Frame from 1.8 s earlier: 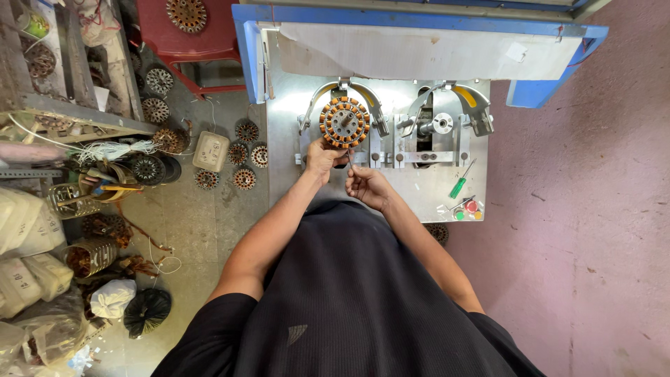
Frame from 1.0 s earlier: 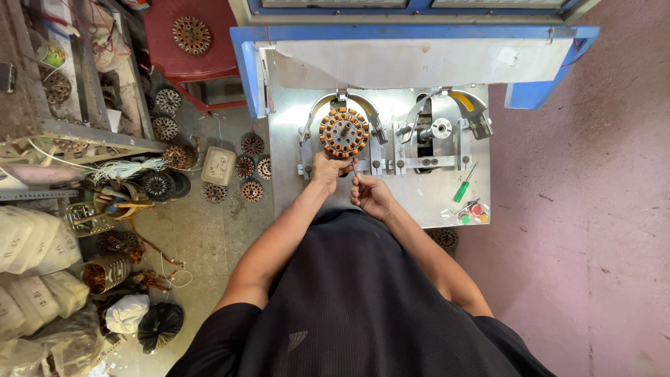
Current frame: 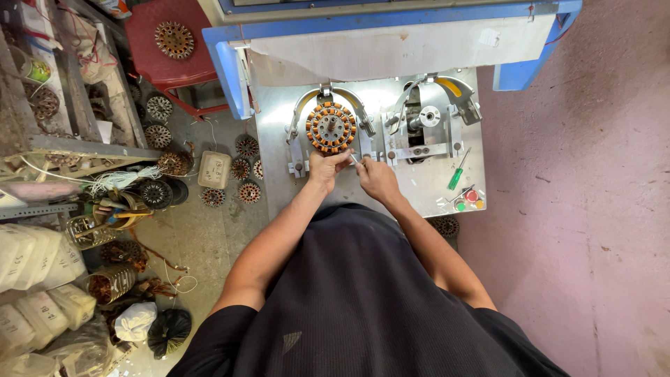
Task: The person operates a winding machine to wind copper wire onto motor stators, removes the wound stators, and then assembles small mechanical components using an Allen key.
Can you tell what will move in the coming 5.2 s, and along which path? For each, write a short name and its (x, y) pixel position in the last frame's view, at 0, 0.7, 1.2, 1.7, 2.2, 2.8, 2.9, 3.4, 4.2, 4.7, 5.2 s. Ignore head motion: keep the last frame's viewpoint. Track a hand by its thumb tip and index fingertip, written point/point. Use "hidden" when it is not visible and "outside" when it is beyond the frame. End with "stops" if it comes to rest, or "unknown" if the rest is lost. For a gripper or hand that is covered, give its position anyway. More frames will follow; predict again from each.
copper-wound stator with shaft: (331, 127) (325, 120) (363, 185) (424, 216) (502, 224) (521, 192) (521, 190) (517, 190) (506, 192) (461, 179) (438, 178)
Allen key: (356, 161) (334, 186) stops
left hand: (347, 152)/(345, 145) (328, 167)/(308, 145) (333, 167)/(325, 150) (370, 198)/(373, 181) (509, 247)/(500, 180) (524, 214)/(511, 152) (525, 211)/(512, 151) (520, 201)/(499, 154) (508, 210)/(486, 160) (375, 204)/(359, 198) (349, 204)/(337, 199)
right hand: (357, 165)/(361, 169) (326, 107)/(330, 109) (419, 165)/(407, 175) (479, 231)/(467, 229) (558, 230)/(540, 225) (574, 186)/(555, 184) (573, 181)/(552, 180) (568, 172)/(549, 175) (557, 172)/(541, 177) (467, 175)/(469, 175) (434, 188)/(442, 175)

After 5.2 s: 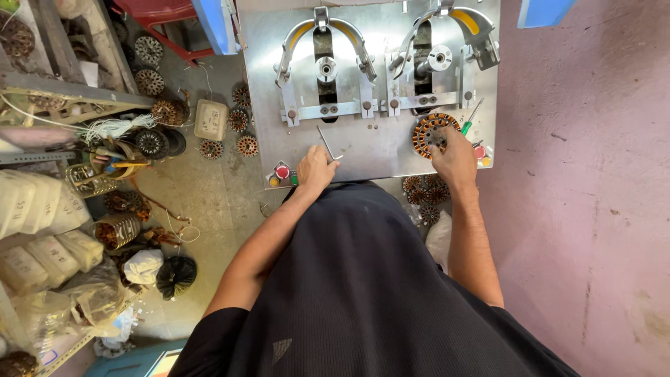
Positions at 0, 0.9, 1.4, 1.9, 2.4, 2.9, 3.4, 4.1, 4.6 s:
copper-wound stator with shaft: (435, 135) (448, 141) stops
Allen key: (327, 146) (348, 154) (310, 145) (308, 142) (354, 123) hidden hidden hidden hidden
left hand: (339, 162)/(327, 157) (343, 144)/(342, 140) (326, 131)/(327, 126) (326, 125)/(328, 120) (351, 107)/(341, 106) (311, 21)/(310, 21) (314, 6)/(315, 8) (315, 3)/(316, 4) (315, 1)/(317, 1)
right hand: (430, 146)/(441, 132) (225, 308)/(194, 320) (195, 302)/(184, 304) (196, 278)/(199, 278) (347, 132)/(359, 109) (371, 53)/(371, 40) (339, 21)/(342, 3) (321, 13)/outside (323, 9)/outside

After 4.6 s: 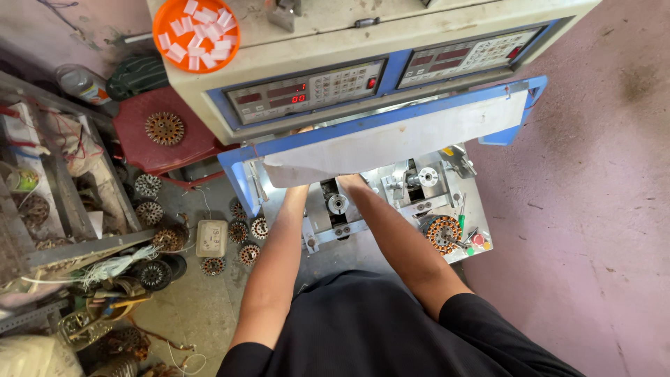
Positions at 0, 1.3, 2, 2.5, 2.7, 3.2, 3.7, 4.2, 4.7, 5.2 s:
left hand: (316, 147)/(317, 146) (324, 150)/(325, 147) (321, 151)/(323, 147) (315, 157)/(316, 153) (301, 152)/(301, 148) (309, 155)/(310, 151) (309, 156)/(310, 151) (313, 156)/(315, 151) stops
right hand: (324, 153)/(324, 141) (339, 144)/(348, 128) (338, 153)/(343, 129) (315, 150)/(323, 133) (311, 143)/(319, 129) (313, 150)/(317, 137) (308, 152)/(312, 139) (312, 152)/(317, 140) (310, 148)/(314, 136) (307, 147)/(311, 136)

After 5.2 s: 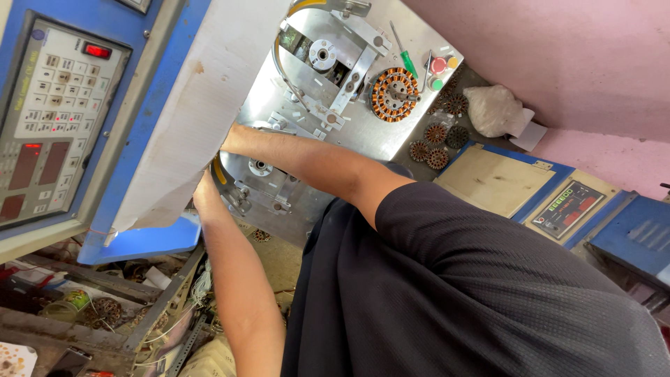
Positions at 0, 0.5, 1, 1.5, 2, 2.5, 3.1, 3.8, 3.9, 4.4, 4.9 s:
left hand: (192, 137)/(188, 129) (183, 150)/(177, 141) unknown
right hand: (179, 141)/(170, 126) (172, 150)/(165, 138) (188, 139)/(181, 128) (236, 188)/(234, 183) (280, 240)/(278, 237) (285, 237)/(284, 234) (335, 188)/(330, 186) (186, 149)/(182, 134) (181, 141)/(178, 127) (181, 138)/(177, 125) (187, 134)/(182, 123)

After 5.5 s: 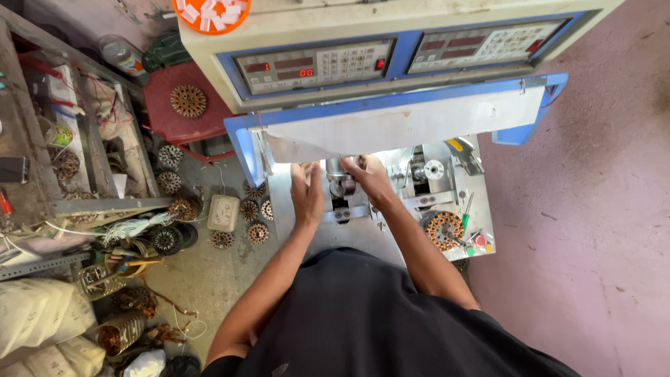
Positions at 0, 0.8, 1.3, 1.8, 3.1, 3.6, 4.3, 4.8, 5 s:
Allen key: hidden (404, 243) (397, 243) (378, 253) (367, 241) (394, 251) (381, 253) (373, 246) (373, 243)
round flanged metal component: (343, 174) (359, 266) (364, 251) stops
left hand: (318, 169)/(316, 170) (353, 244)/(367, 260) (349, 251)/(342, 247) (373, 271)/(365, 236) (373, 263)/(366, 238) (377, 253)/(358, 252) (377, 262)/(362, 234) (374, 267)/(367, 238) (375, 267)/(363, 230)
right hand: (346, 164)/(343, 163) (362, 248)/(370, 269) (404, 247)/(405, 244) (384, 258)/(376, 247) (384, 238)/(371, 237) (398, 256)/(395, 244) (386, 254)/(378, 244) (387, 251)/(374, 248) (384, 247)/(373, 243)

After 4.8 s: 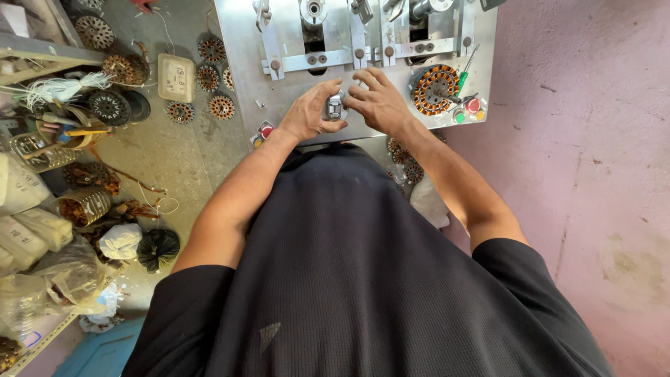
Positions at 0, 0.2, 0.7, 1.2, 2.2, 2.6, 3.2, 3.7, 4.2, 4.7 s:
Allen key: (344, 98) (345, 94) (360, 90) (352, 97) (356, 100) (360, 98) (355, 90) (373, 92) (366, 86) (354, 91)
left hand: (344, 124)/(337, 87) (345, 124)/(333, 78) (346, 118)/(337, 84) (346, 117)/(336, 82) (349, 123)/(339, 88) (349, 124)/(340, 89) (348, 126)/(338, 91) (355, 107)/(336, 88) (346, 113)/(336, 77) (346, 110)/(332, 76)
right hand: (360, 105)/(345, 99) (358, 99)/(345, 93) (370, 84)/(365, 77) (357, 96)/(355, 89) (350, 104)/(360, 91) (362, 98)/(357, 94) (358, 97)/(356, 91) (385, 83)/(386, 80) (362, 87)/(365, 86) (355, 92)/(350, 87)

